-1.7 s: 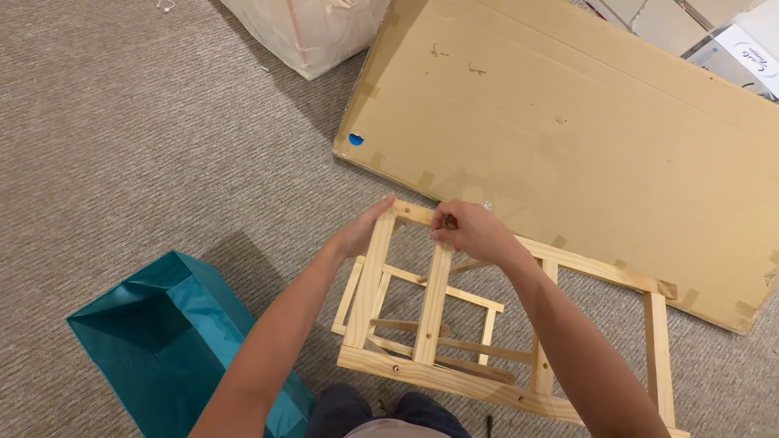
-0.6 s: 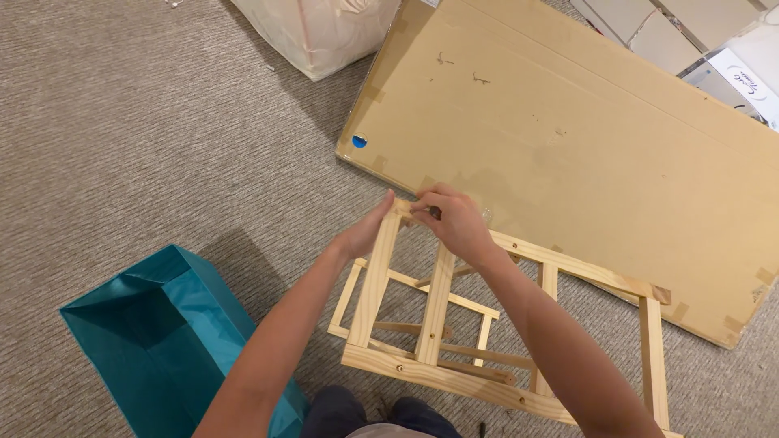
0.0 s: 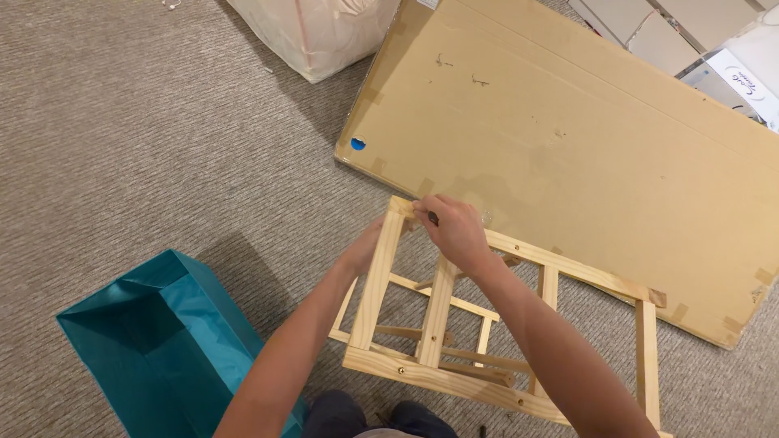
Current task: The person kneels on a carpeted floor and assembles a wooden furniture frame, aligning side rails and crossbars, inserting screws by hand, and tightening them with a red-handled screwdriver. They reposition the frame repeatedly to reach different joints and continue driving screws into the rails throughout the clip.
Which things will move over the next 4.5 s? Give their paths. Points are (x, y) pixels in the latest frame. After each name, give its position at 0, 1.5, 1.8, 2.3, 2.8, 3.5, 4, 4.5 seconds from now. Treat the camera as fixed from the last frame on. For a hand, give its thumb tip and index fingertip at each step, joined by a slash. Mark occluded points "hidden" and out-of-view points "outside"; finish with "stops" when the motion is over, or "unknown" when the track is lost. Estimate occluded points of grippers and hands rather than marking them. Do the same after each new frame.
wooden ladder-shaped side frame: (545, 326) (551, 335) (546, 329) (542, 365) (539, 352) (534, 320) (538, 331) (549, 354)
red-handled screwdriver: hidden hidden hidden hidden (489, 269) (483, 240) (489, 257) hidden
small metal screw: (413, 211) (417, 218) (419, 221) (423, 225) (427, 229) (428, 200) (427, 216) hidden
left hand: (402, 218)/(418, 220) (406, 232)/(413, 217) (406, 224)/(412, 214) (414, 248)/(418, 233) (416, 242)/(422, 230) (414, 226)/(423, 221) (417, 231)/(424, 225) (414, 210)/(418, 216)
right hand: (416, 212)/(423, 211) (418, 233)/(420, 219) (418, 230)/(420, 214) (425, 248)/(424, 233) (430, 240)/(432, 224) (432, 213)/(434, 196) (430, 228)/(430, 210) (430, 242)/(428, 230)

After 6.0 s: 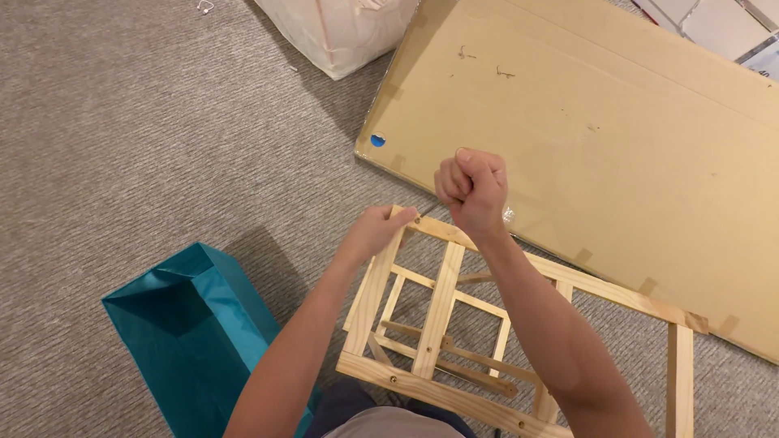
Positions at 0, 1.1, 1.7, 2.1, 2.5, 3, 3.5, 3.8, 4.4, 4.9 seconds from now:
red-handled screwdriver: (443, 200) (433, 198) (425, 207) (424, 208) (421, 205) (425, 206) (420, 205) (418, 210) (421, 203) (424, 204)
left hand: (414, 211)/(407, 231) (414, 213)/(410, 232) (412, 211)/(409, 232) (412, 211)/(410, 232) (409, 209)/(410, 228) (391, 226)/(409, 223) (408, 228)/(415, 222) (413, 233)/(419, 224) stops
right hand: (465, 152)/(473, 190) (427, 210)/(425, 198) (430, 206)/(443, 194) (436, 195)/(437, 192) (433, 197)/(417, 187) (431, 196)/(423, 188) (432, 191)/(428, 189) (437, 203)/(444, 197) (438, 194)/(443, 192) (434, 193)/(432, 189)

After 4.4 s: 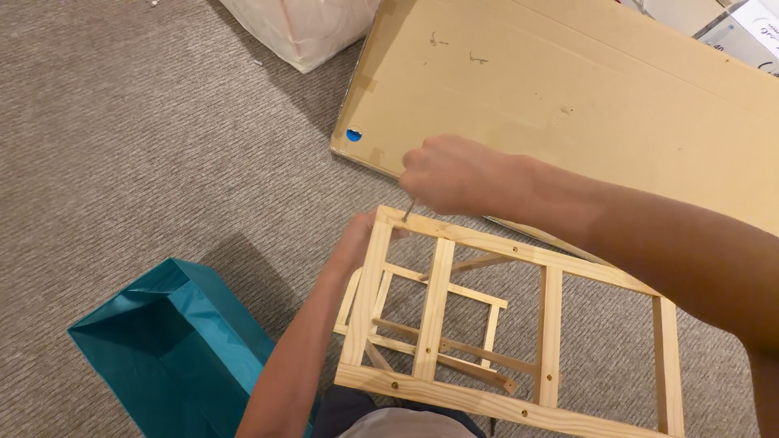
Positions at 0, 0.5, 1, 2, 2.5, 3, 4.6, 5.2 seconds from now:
wooden ladder-shaped side frame: (550, 335) (552, 334) (548, 336) (548, 336) (550, 339) (547, 340) (585, 381) (611, 433)
red-handled screwdriver: (411, 204) (414, 206) (418, 202) (413, 198) (416, 204) (416, 200) hidden outside
small metal screw: (404, 219) (405, 218) (403, 219) (405, 217) (406, 219) (405, 219) (446, 254) (446, 254)
left hand: (404, 231)/(408, 222) (407, 234)/(410, 223) (409, 233)/(411, 218) (405, 227)/(410, 219) (409, 232)/(412, 220) (406, 228)/(411, 220) (352, 278)/(353, 256) (374, 423)/(371, 408)
right hand: (428, 195)/(433, 192) (425, 195)/(422, 190) (427, 205)/(424, 184) (419, 194)/(418, 185) (423, 208)/(437, 183) (423, 198)/(428, 190) unknown

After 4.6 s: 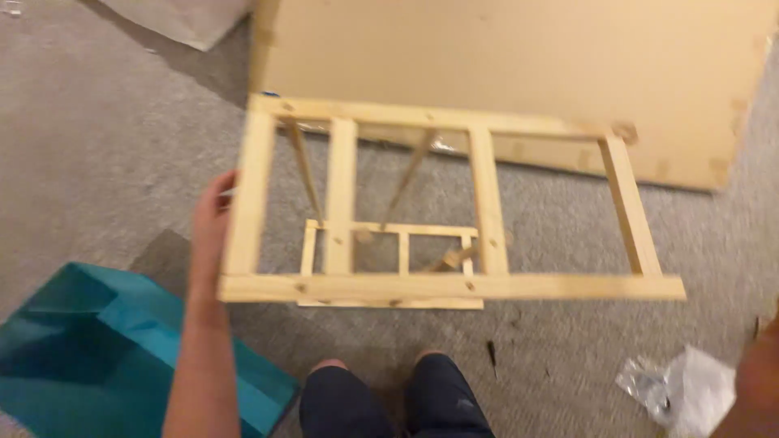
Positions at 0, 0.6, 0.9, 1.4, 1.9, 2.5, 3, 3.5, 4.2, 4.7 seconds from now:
wooden ladder-shaped side frame: (487, 201) (519, 235) (519, 235) (519, 235) (519, 235) (522, 223) (514, 221) (513, 219) (509, 216) (510, 224)
red-handled screwdriver: hidden (525, 374) (523, 380) (520, 389) (516, 398) stops
long wooden rod: (438, 266) (438, 266) (438, 266) (438, 266) (431, 279) (436, 288) stops
small metal screw: hidden hidden hidden (504, 311) (534, 313) (499, 256) (490, 252) (492, 248) (486, 255) (485, 263)
left hand: (243, 194)/(239, 172) (326, 356)/(321, 344) (366, 367)/(363, 354) (422, 333)/(415, 310) (481, 285)/(471, 251) (480, 304)/(488, 284) (477, 301)/(486, 282) (479, 305)/(489, 287) (478, 295)/(486, 279) (475, 294)/(480, 272)

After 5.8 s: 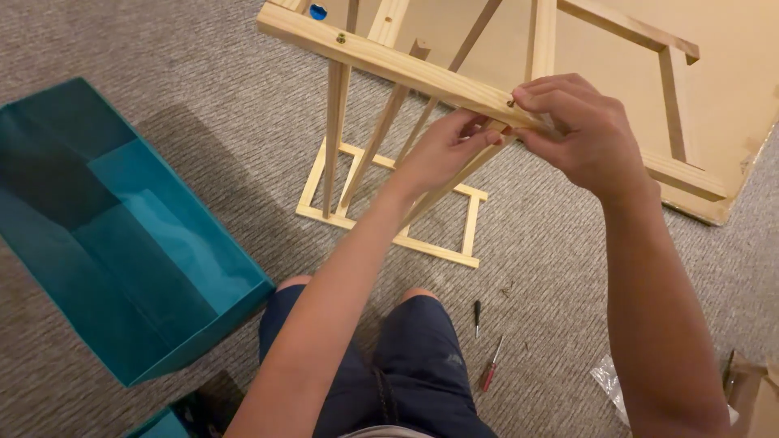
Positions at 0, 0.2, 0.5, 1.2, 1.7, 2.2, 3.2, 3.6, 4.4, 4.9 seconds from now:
wooden ladder-shaped side frame: (542, 36) (539, 35) (538, 36) (535, 40) (535, 38) (587, 56) stops
red-handled screwdriver: (491, 369) (491, 369) (491, 369) (491, 369) (491, 369) (491, 369) outside (737, 13) (692, 17) (645, 20)
small metal screw: (511, 102) (510, 101) (511, 97) (508, 101) (504, 98) (529, 113) (529, 113) (529, 113) (533, 112) (523, 113)
left hand: (498, 136)/(502, 112) (496, 135)/(503, 111) (494, 133)/(501, 113) (500, 130)/(508, 112) (503, 117)/(506, 103) (488, 127)/(491, 122) (510, 134)/(513, 119) stops
right hand: (519, 130)/(520, 98) (519, 129)/(522, 102) (521, 127)/(523, 100) (520, 126)/(521, 101) (511, 126)/(511, 90) (542, 270)/(545, 268) outside (747, 0)/outside (688, 3)/outside outside

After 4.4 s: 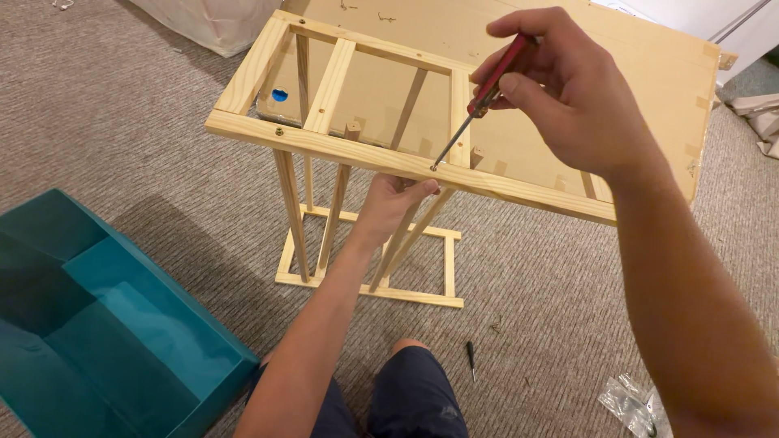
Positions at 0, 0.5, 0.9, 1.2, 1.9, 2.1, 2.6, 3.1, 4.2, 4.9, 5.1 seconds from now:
wooden ladder-shaped side frame: (460, 114) (460, 114) (460, 114) (460, 114) (460, 114) (460, 114) (460, 114) (462, 107) (442, 113) (434, 113) (440, 112)
red-handled screwdriver: (484, 97) (471, 98) (465, 93) (457, 93) (468, 94) (472, 97) (461, 94) (476, 158) (451, 169) (439, 177) (444, 175)
left hand: (435, 184)/(437, 171) (433, 185)/(436, 171) (433, 185)/(435, 172) (436, 185)/(433, 166) (437, 184)/(439, 169) (437, 184)/(439, 169) (437, 184)/(439, 168) (437, 182)/(439, 165) (432, 183)/(433, 162) (424, 177)/(424, 158) (414, 167)/(422, 150)
right hand: (506, 79)/(494, 31) (469, 73)/(493, 57) (466, 99)/(456, 39) (448, 87)/(452, 28) (471, 86)/(450, 29) (469, 83)/(474, 47) (459, 62)/(487, 59) (450, 193)/(439, 143) (444, 183)/(438, 151) stops

